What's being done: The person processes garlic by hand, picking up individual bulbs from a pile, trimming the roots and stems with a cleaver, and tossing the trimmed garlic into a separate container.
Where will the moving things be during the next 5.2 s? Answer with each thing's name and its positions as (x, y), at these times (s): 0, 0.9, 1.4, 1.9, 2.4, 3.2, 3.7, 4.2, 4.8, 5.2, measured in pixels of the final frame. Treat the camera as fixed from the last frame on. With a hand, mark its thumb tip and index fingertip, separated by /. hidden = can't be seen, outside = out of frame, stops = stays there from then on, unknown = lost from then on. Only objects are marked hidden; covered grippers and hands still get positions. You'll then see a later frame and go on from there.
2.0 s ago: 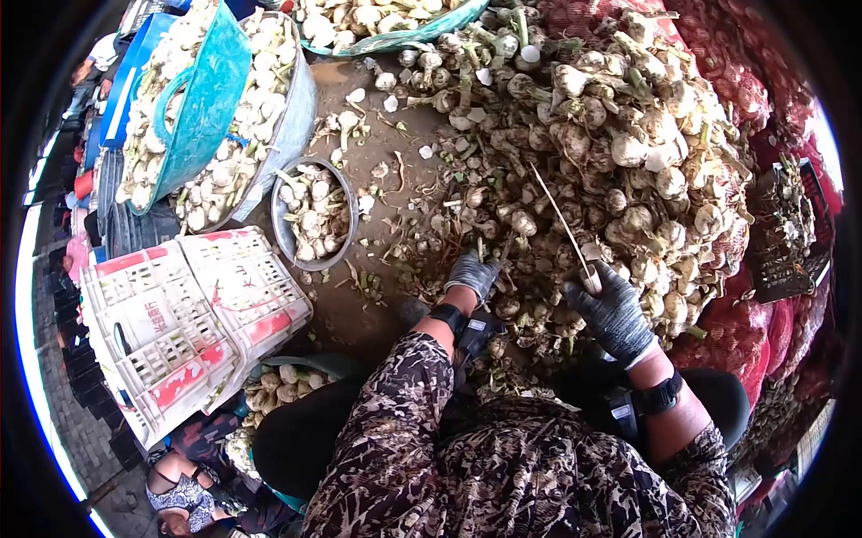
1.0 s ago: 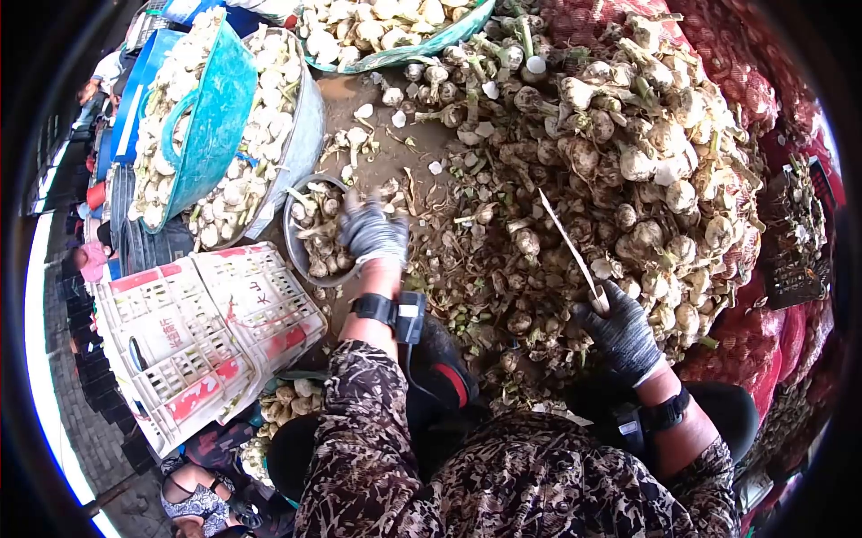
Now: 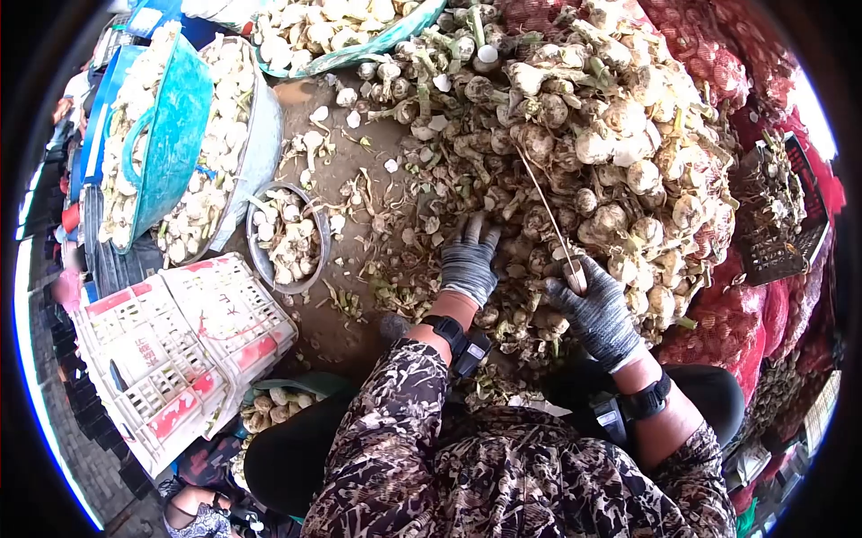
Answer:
steel cleaver: (547, 208) (473, 293) (503, 292) (517, 314) (600, 242) (467, 366) (549, 249) (704, 197) (486, 371) (488, 365)
garlic bulb: (477, 273) (465, 349) (500, 380) (474, 342) (480, 344) (474, 319) (349, 279) hidden hidden hidden
garlic bulb: hidden hidden hidden hidden hidden hidden hidden (571, 286) (494, 317) (489, 343)
left hand: (492, 257)/(494, 230) (468, 322)/(491, 317) (504, 353)/(514, 339) (487, 338)/(491, 321) (513, 374)/(514, 328) (477, 359)/(483, 325) (384, 306)/(371, 261) (564, 301)/(567, 269) (507, 352)/(511, 318) (506, 369)/(512, 346)
right hand: (550, 282)/(552, 265) (522, 348)/(532, 320) (517, 381)/(531, 349) (554, 359)/(563, 339) (554, 331)/(546, 327) (544, 373)/(543, 355) (576, 311)/(588, 285) (660, 277)/(661, 272) (560, 386)/(564, 365) (553, 368)/(553, 346)

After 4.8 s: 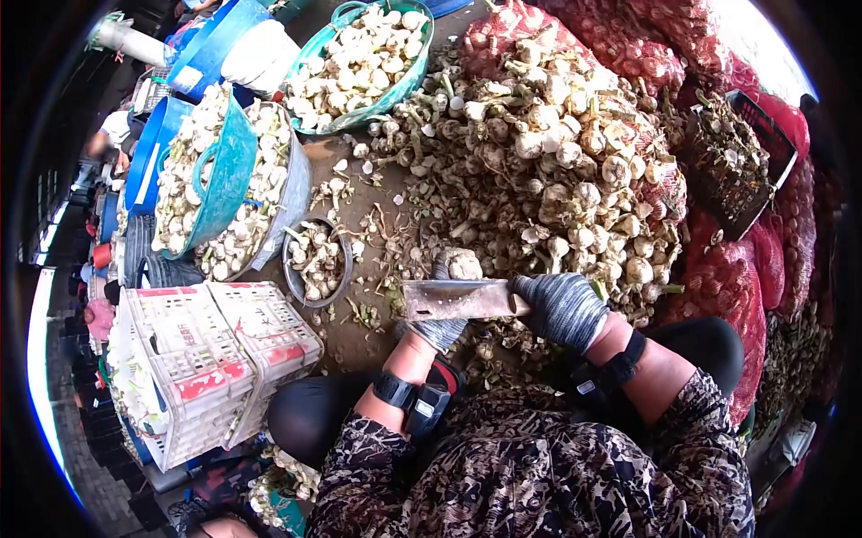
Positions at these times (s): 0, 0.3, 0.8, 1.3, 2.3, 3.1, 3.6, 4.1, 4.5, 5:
steel cleaver: (458, 300) (467, 312) (473, 252) (498, 242) (467, 257) (505, 198) (451, 301) (516, 228) (462, 275) (477, 300)
garlic bulb: (463, 266) (460, 282) (406, 262) (400, 226) hidden hidden hidden hidden hidden hidden
large garlic bulb: hidden hidden hidden hidden hidden (465, 257) (467, 265) (471, 319) (458, 241) (467, 275)
left hand: (479, 294)/(478, 267) (478, 307)/(477, 282) (427, 266)/(411, 246) (355, 227)/(381, 214) (478, 264)/(484, 239) (449, 266)/(465, 227) (469, 300)/(477, 271) (487, 337)/(473, 282) (478, 280)/(473, 244) (488, 308)/(477, 266)
right hand: (522, 310)/(522, 293) (523, 309)/(519, 291) (508, 290)/(510, 267) (518, 287)/(522, 281) (532, 282)/(532, 265) (498, 244)/(495, 262) (520, 318)/(521, 297) (545, 261)/(552, 250) (528, 295)/(530, 275) (540, 299)/(533, 281)

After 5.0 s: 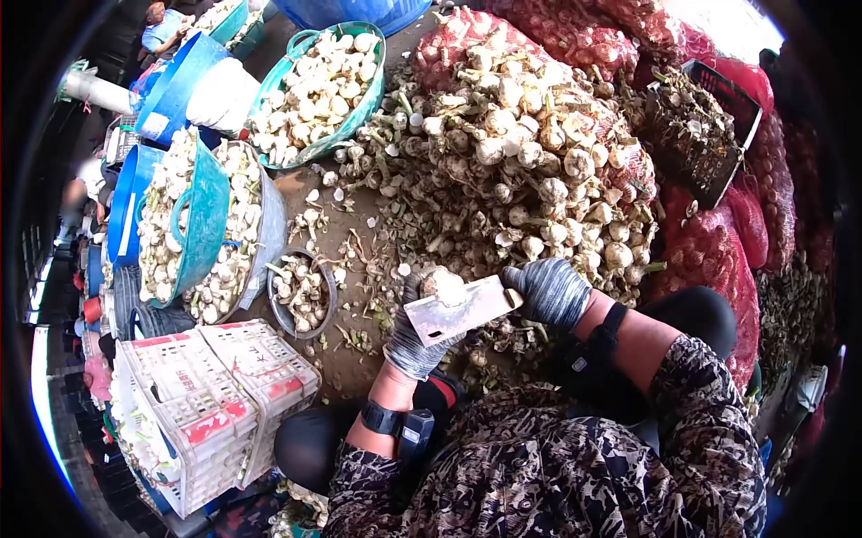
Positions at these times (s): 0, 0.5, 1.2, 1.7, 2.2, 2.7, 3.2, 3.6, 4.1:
steel cleaver: (458, 311) (582, 115) (568, 119) (539, 130) (529, 135) (510, 151) (514, 161) (517, 156) (512, 148)
large garlic bulb: (443, 288) (244, 172) hidden hidden hidden hidden hidden hidden hidden
left hand: (468, 317)/(451, 278) (241, 189)/(274, 177) (445, 225)/(446, 226) (318, 248)/(333, 245) (451, 276)/(432, 248) (502, 335)/(511, 324) (417, 279)/(429, 263) (555, 328)/(567, 317) (462, 278)/(460, 264)
right hand: (520, 300)/(510, 283) (567, 178)/(576, 185) (554, 188)/(557, 194) (526, 199)/(532, 204) (519, 204)/(526, 207) (507, 216)/(512, 219) stops

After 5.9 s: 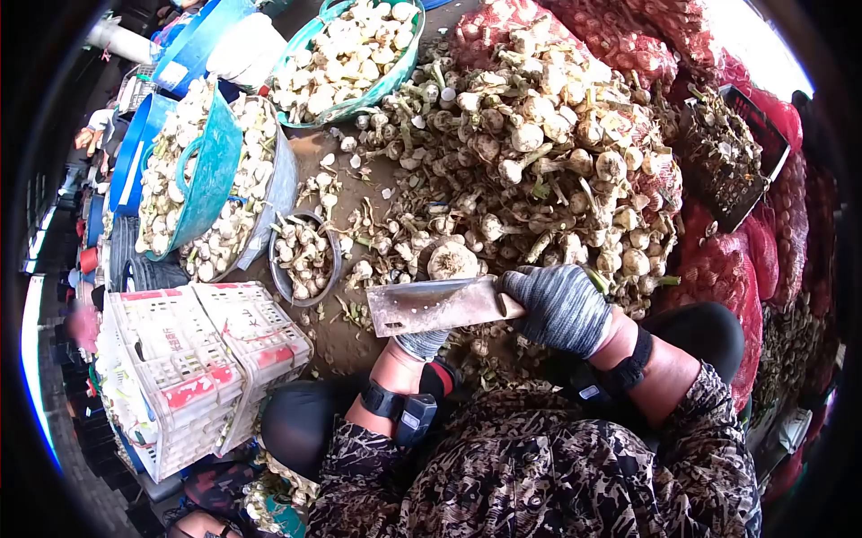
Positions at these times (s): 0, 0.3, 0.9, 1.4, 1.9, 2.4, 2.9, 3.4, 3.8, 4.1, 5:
steel cleaver: (435, 305) (442, 318) (473, 217) (487, 191) (493, 204) (459, 220) (443, 291) (465, 299) (496, 199) (449, 267) (549, 155)
garlic bulb: (451, 264) (455, 276) (425, 255) hidden hidden hidden hidden hidden hidden hidden hidden
garlic bulb: hidden hidden hidden hidden (438, 212) (426, 228) (450, 260) (458, 267) (424, 266) (392, 249) hidden
left hand: (465, 298)/(467, 271) (426, 291)/(465, 279) (441, 252)/(443, 248) (333, 105)/(338, 95) (453, 240)/(441, 213) (435, 225)/(441, 218) (459, 292)/(460, 265) (473, 302)/(475, 274) (459, 282)/(428, 243) (415, 258)/(414, 240) (441, 148)/(448, 145)
right hand: (513, 308)/(511, 290) (517, 315)/(507, 295) (505, 263)/(513, 238) (513, 246)/(518, 230) (519, 252)/(530, 243) (498, 261)/(508, 246) (510, 302)/(510, 288) (528, 297)/(520, 279) (530, 246)/(531, 229) (497, 298)/(498, 276) (546, 225)/(546, 212)

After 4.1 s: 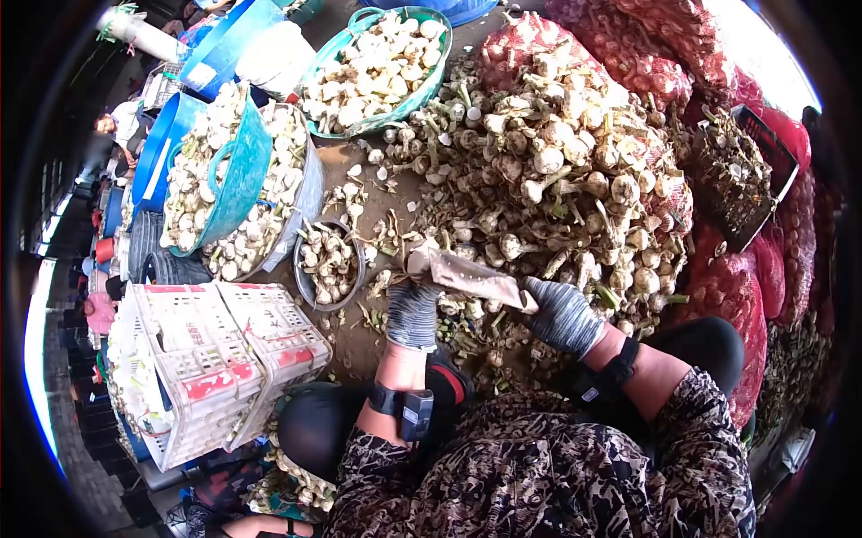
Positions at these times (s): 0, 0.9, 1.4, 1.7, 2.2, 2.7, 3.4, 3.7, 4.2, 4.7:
steel cleaver: (474, 278) (569, 178) (506, 235) (487, 252) (519, 192) (484, 242) (480, 321) (507, 230) (515, 217) (517, 216)
garlic bulb: hidden hidden (491, 252) (483, 264) (493, 284) (475, 271) (485, 285) (462, 285) hidden hidden
left hand: (443, 270)/(442, 253) (469, 168)/(475, 165) (505, 256)/(503, 243) (501, 272)/(499, 256) (508, 297)/(482, 243) (502, 290)/(486, 244) (497, 304)/(492, 276) (490, 305)/(471, 271) (358, 93)/(369, 90) (459, 256)/(432, 241)
right hand: (516, 309)/(518, 289) (564, 243)/(564, 232) (540, 269)/(548, 258) (524, 286)/(530, 272) (516, 255)/(522, 258) (527, 286)/(533, 270) (535, 303)/(532, 294) (544, 270)/(548, 256) (540, 263)/(548, 250) (540, 259)/(548, 249)

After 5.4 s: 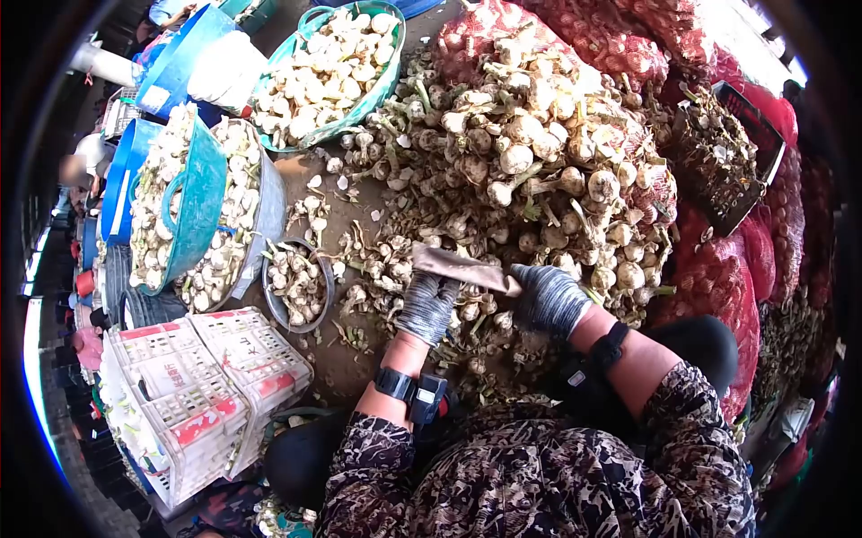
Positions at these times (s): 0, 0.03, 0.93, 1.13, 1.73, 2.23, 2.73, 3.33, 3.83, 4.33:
steel cleaver: (459, 268) (471, 269) (470, 262) (450, 333) (492, 266) (468, 245) (433, 325) (507, 227) (509, 202) (487, 225)
garlic bulb: hidden hidden (457, 301) (459, 292) (456, 326) (397, 226) (457, 281) (374, 251) hidden hidden
left hand: (454, 279)/(452, 263) (452, 281)/(448, 268) (482, 310)/(474, 280) (473, 320)/(471, 291) (479, 339)/(457, 299) (394, 208)/(397, 223) (429, 262)/(448, 267) (389, 254)/(383, 237) (460, 231)/(442, 208) (480, 257)/(450, 229)
right hand: (507, 299)/(514, 281) (512, 299)/(521, 283) (507, 319)/(511, 294) (520, 340)/(521, 324) (539, 298)/(538, 286) (507, 288)/(512, 268) (502, 330)/(501, 313) (538, 271)/(542, 262) (524, 253)/(535, 246) (514, 270)/(526, 261)

